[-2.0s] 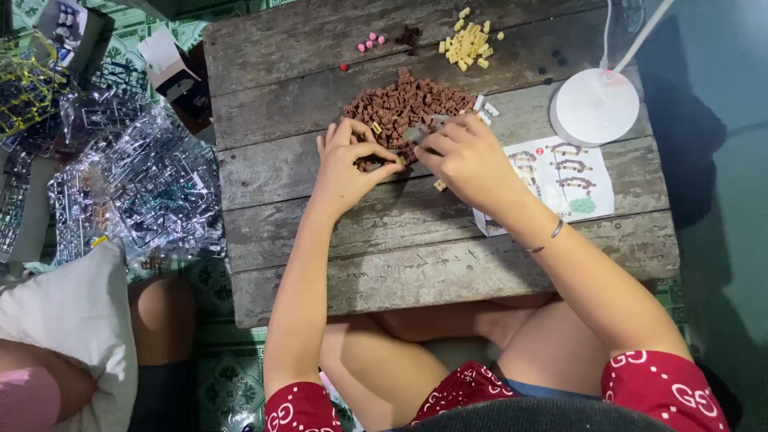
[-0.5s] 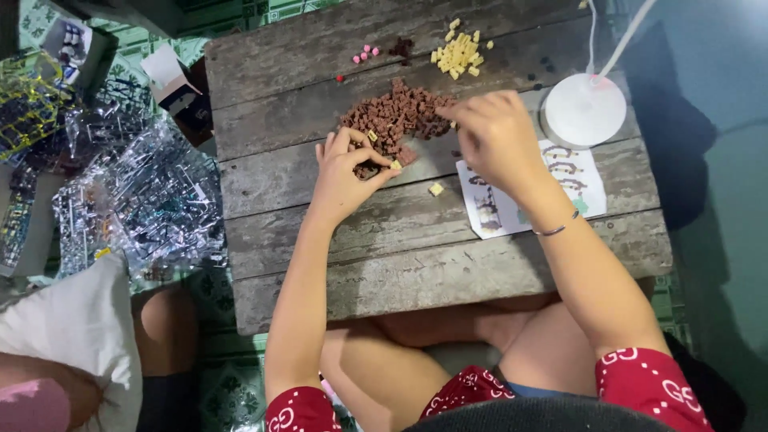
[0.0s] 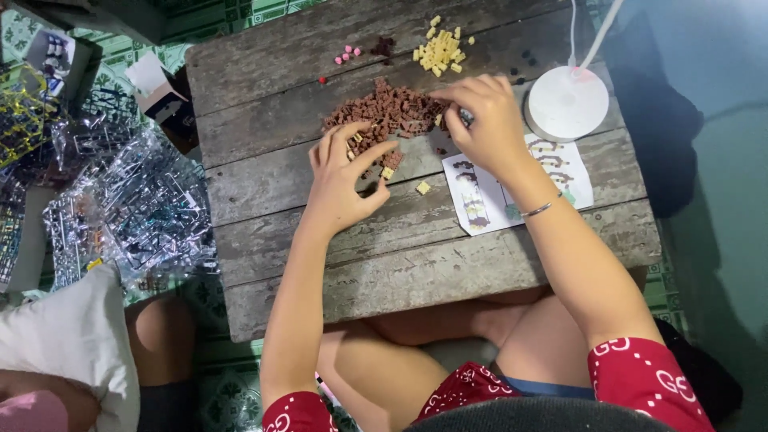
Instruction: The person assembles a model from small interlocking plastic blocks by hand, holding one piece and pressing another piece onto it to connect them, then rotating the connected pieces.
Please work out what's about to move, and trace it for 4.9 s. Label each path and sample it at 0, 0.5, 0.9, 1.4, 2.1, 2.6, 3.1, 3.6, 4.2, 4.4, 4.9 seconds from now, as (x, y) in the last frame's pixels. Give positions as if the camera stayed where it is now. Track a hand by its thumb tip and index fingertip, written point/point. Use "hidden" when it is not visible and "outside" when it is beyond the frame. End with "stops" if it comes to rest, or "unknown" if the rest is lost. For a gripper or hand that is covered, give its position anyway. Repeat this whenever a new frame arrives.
left hand: (381, 185)/(393, 145) (396, 180)/(394, 145) (400, 177)/(391, 148) (400, 179)/(390, 149) stops
right hand: (453, 105)/(435, 96) (442, 109)/(427, 101) (439, 109)/(427, 101) (442, 106)/(429, 98) (438, 108)/(426, 101) stops

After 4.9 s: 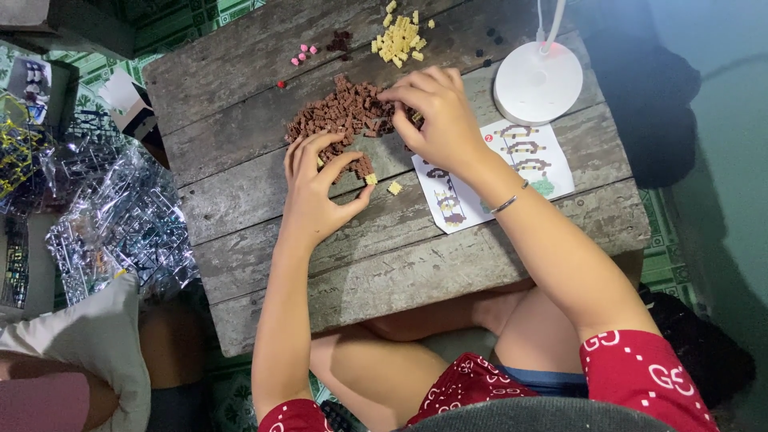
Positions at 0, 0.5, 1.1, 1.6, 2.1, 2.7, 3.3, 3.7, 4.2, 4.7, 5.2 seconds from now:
small brown block: hidden hidden (399, 116) (373, 134) (385, 146) (392, 147) (391, 150) (385, 157) (389, 157) (388, 156) (371, 165)
right hand: (397, 107)/(383, 99) (397, 107)/(383, 98) (402, 118)/(400, 109) (377, 133)/(379, 133) (395, 149)/(392, 148) (398, 155)/(393, 141) (401, 155)/(393, 144) (396, 161)/(388, 150) (402, 166)/(391, 155) (396, 160)/(390, 153) (379, 169)/(376, 162)

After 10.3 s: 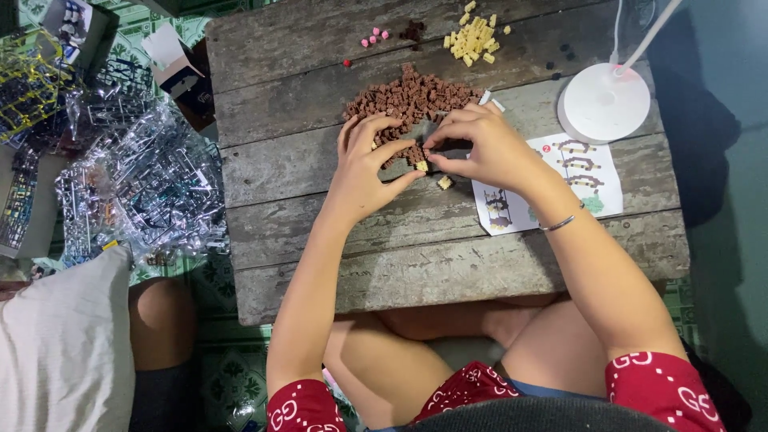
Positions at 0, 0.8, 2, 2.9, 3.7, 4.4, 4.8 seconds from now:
right hand: (433, 161)/(433, 147) (431, 160)/(434, 145) (433, 162)/(434, 159) (443, 149)/(439, 137) (443, 163)/(443, 153) (449, 157)/(443, 151) (434, 160)/(430, 154)

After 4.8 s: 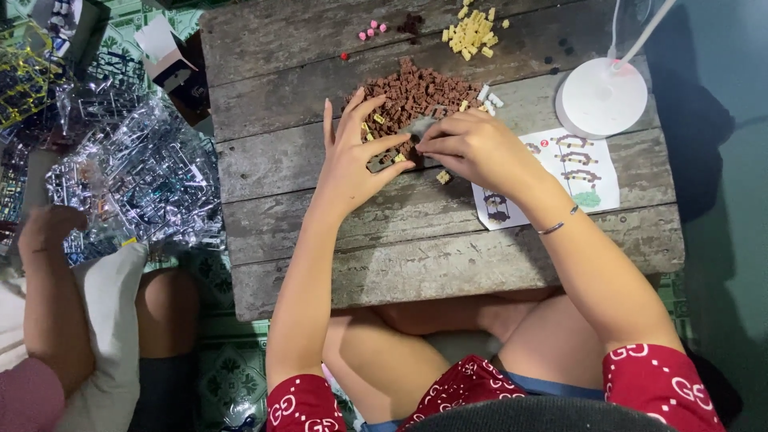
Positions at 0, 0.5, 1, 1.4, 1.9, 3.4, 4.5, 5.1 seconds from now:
small brown block: hidden hidden hidden hidden hidden (460, 94) (430, 137) (435, 138)
left hand: (414, 160)/(407, 139) (414, 160)/(408, 137) (410, 160)/(406, 139) (408, 157)/(403, 137) (412, 156)/(403, 135) (414, 165)/(411, 119) (415, 164)/(411, 130) (416, 164)/(407, 138)
right hand: (430, 153)/(426, 147) (429, 155)/(426, 149) (428, 157)/(423, 153) (428, 159)/(418, 150) (430, 150)/(419, 148) (464, 103)/(461, 83) (438, 142)/(436, 134) (442, 146)/(441, 136)

